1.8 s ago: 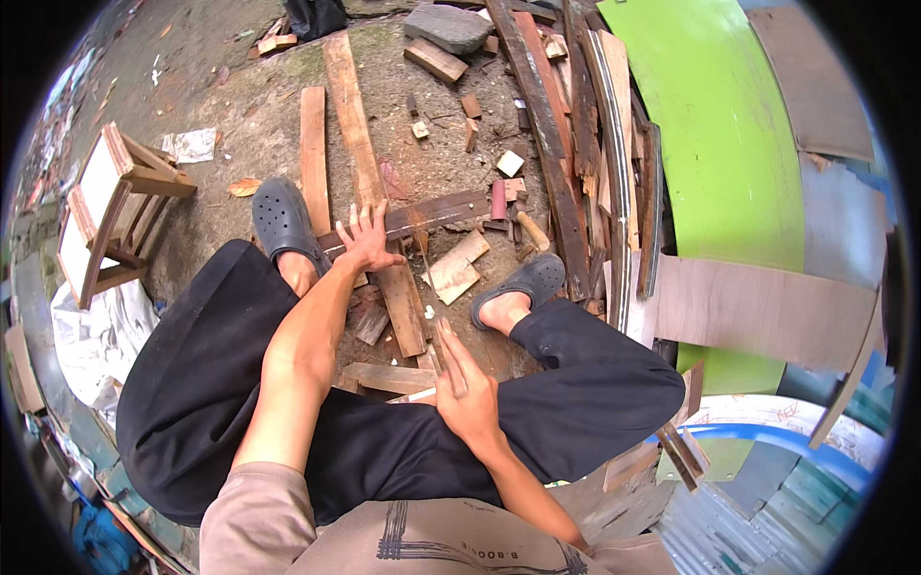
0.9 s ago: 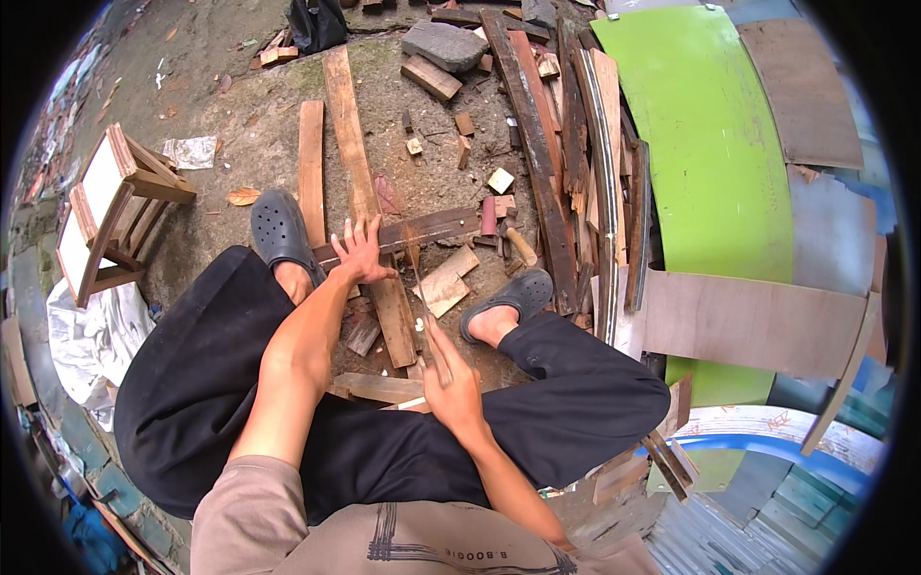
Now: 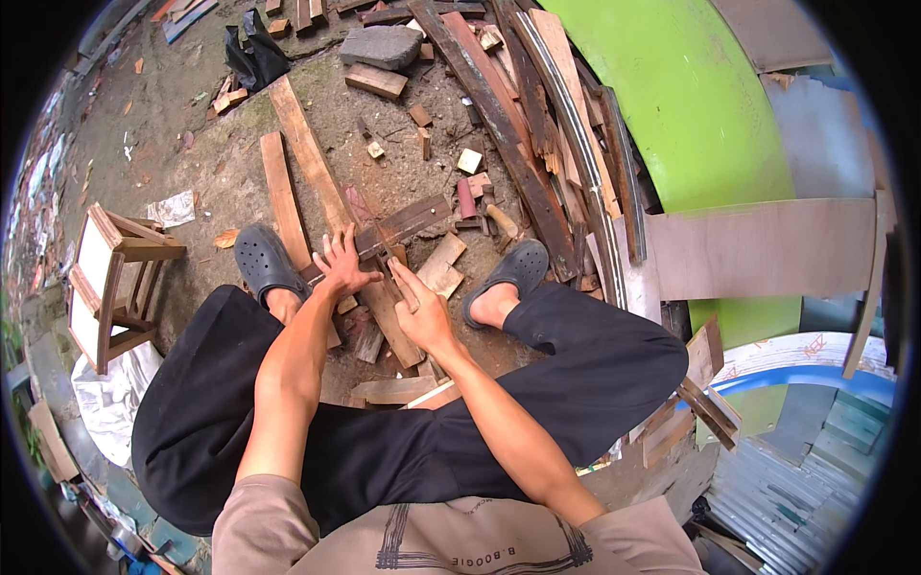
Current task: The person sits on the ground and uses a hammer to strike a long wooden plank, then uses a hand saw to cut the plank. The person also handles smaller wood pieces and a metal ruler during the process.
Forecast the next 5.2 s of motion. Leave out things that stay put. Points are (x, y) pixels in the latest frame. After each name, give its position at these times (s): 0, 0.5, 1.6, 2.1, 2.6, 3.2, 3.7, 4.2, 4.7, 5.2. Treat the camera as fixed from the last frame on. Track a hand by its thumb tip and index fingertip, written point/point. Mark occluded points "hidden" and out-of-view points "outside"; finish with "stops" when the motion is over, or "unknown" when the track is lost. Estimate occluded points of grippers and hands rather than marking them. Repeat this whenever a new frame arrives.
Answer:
right hand: (407, 309)/(401, 269) (399, 301)/(399, 260) (412, 312)/(407, 276) (410, 313)/(403, 271) (385, 293)/(387, 258) (389, 309)/(390, 271) (385, 288)/(386, 254) (382, 292)/(385, 257) (393, 305)/(395, 267) (393, 302)/(397, 267)

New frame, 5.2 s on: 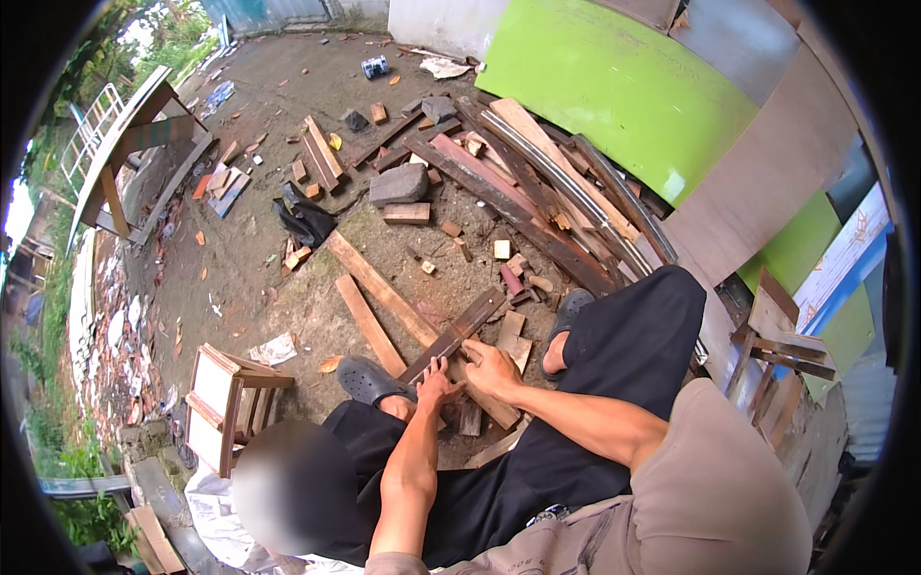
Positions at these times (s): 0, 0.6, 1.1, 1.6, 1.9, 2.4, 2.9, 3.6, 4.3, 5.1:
hand saw with wooden handle: (456, 336) (454, 331) (462, 336) (459, 341) (452, 334) (453, 337) (450, 326) (478, 362) (450, 328) (526, 333)
left hand: (464, 385)/(441, 357) (463, 377)/(439, 355) (468, 380)/(441, 356) (467, 381)/(440, 355) (447, 369)/(423, 346) (466, 362)/(421, 331) (468, 366)/(425, 329) (459, 371)/(419, 335) (460, 365)/(418, 332) (458, 343)/(427, 326)
right hand: (469, 364)/(465, 339) (475, 372)/(469, 345) (484, 369)/(475, 345) (481, 362)/(472, 338) (469, 356)/(461, 334) (481, 375)/(469, 347) (479, 369)/(467, 340) (501, 394)/(487, 363) (475, 367)/(463, 341) (565, 374)/(556, 341)

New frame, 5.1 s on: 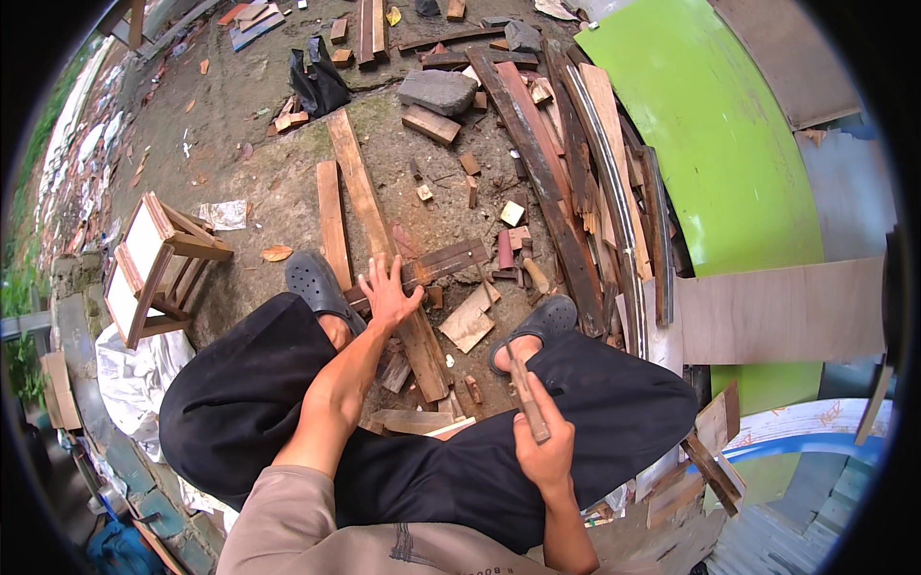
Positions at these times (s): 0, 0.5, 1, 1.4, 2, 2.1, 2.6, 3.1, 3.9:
hand saw with wooden handle: (508, 349) (509, 313) (509, 314) (509, 311) (517, 311) (512, 312) (514, 312) (465, 323) (493, 328)
small dark wood strip: hidden (447, 251) (449, 247) (442, 240) (439, 178) (452, 177) (462, 174) stops
left hand: (423, 292)/(400, 258) (427, 264)/(422, 254) (422, 242)/(413, 249) (439, 247)/(429, 250) (442, 237)/(433, 233) (440, 251)/(433, 248) (459, 182)/(452, 185) (434, 270)/(411, 241) (389, 279)/(386, 269)
right hand: (524, 415)/(534, 377) (528, 392)/(538, 358) (524, 389)/(534, 356) (523, 382)/(534, 350) (526, 381)/(536, 349) (525, 382)/(535, 350) (522, 382)/(533, 352) (480, 391)/(491, 357) (502, 400)/(511, 367)

